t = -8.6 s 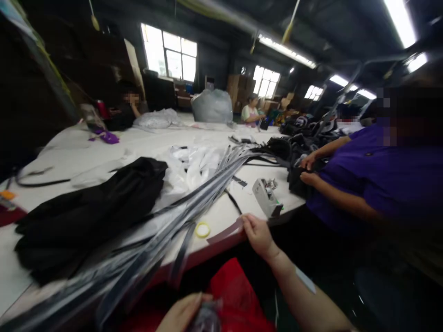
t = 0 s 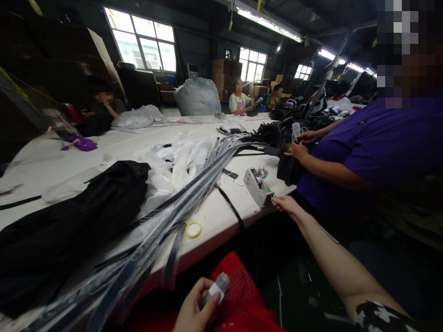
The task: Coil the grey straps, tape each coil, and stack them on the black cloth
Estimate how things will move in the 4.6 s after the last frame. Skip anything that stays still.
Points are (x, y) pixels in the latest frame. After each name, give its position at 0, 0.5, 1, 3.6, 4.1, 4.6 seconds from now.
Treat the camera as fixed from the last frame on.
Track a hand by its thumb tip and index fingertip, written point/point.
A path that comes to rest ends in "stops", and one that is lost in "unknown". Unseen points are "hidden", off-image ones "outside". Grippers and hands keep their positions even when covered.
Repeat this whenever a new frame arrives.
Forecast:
grey strap in clear plastic: (215, 290) (194, 281) (191, 284) (71, 208) (83, 216) (88, 218)
white tape strip: (216, 291) (196, 281) (194, 284) hidden hidden hidden
left hand: (219, 291)/(215, 296) (201, 279)/(196, 281) (199, 285)/(197, 284) (84, 211)/(59, 208) (105, 231)/(98, 230) (125, 223)/(125, 224)

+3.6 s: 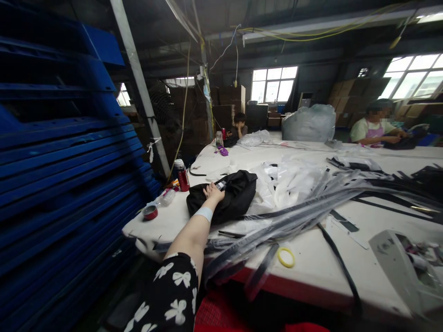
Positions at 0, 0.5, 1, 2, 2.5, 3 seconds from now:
grey strap in clear plastic: (219, 186) (222, 193) stops
left hand: (223, 191)/(215, 184) (227, 209)/(223, 206) (245, 212)/(243, 213) (269, 216)/(268, 217) unknown

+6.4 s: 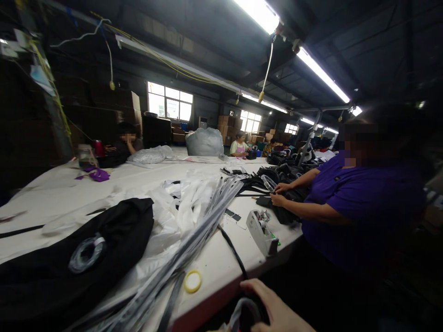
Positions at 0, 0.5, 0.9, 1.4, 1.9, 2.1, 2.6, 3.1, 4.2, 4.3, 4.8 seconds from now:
grey strap in clear plastic: (242, 312) (236, 316) (232, 319) (226, 323) (214, 308) (210, 292) (221, 326) outside outside outside outside

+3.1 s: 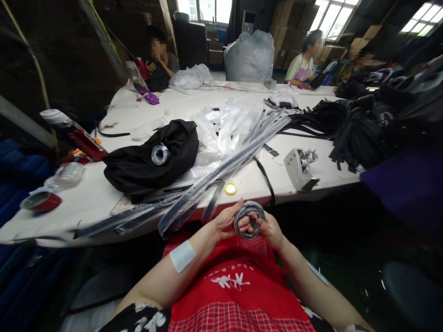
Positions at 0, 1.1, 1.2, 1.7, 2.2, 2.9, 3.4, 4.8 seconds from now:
grey strap in clear plastic: (249, 220) (246, 242) (244, 248) (240, 246) (235, 252) (240, 255) stops
tan tape strip: hidden hidden hidden hidden (273, 160) (250, 219) (256, 212) (242, 235)
left hand: (243, 198)/(252, 221) (252, 219)/(256, 225) (250, 228)/(254, 234) (240, 229)/(242, 236) (237, 232)/(241, 238) (243, 235)/(247, 241) (244, 235)/(247, 240) (239, 228)/(245, 247)
right hand: (258, 219)/(249, 218) (246, 244)/(245, 241) (248, 257)/(248, 250) (276, 161)/(277, 158) (280, 171)/(277, 173) (269, 223)/(264, 224) (273, 233)/(267, 225) (254, 261)/(243, 240)

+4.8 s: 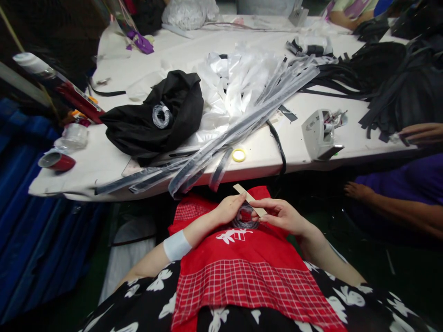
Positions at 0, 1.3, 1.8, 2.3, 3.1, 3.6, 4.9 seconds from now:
tan tape strip: (249, 199) hidden hidden (247, 197) (252, 211) (254, 220) hidden

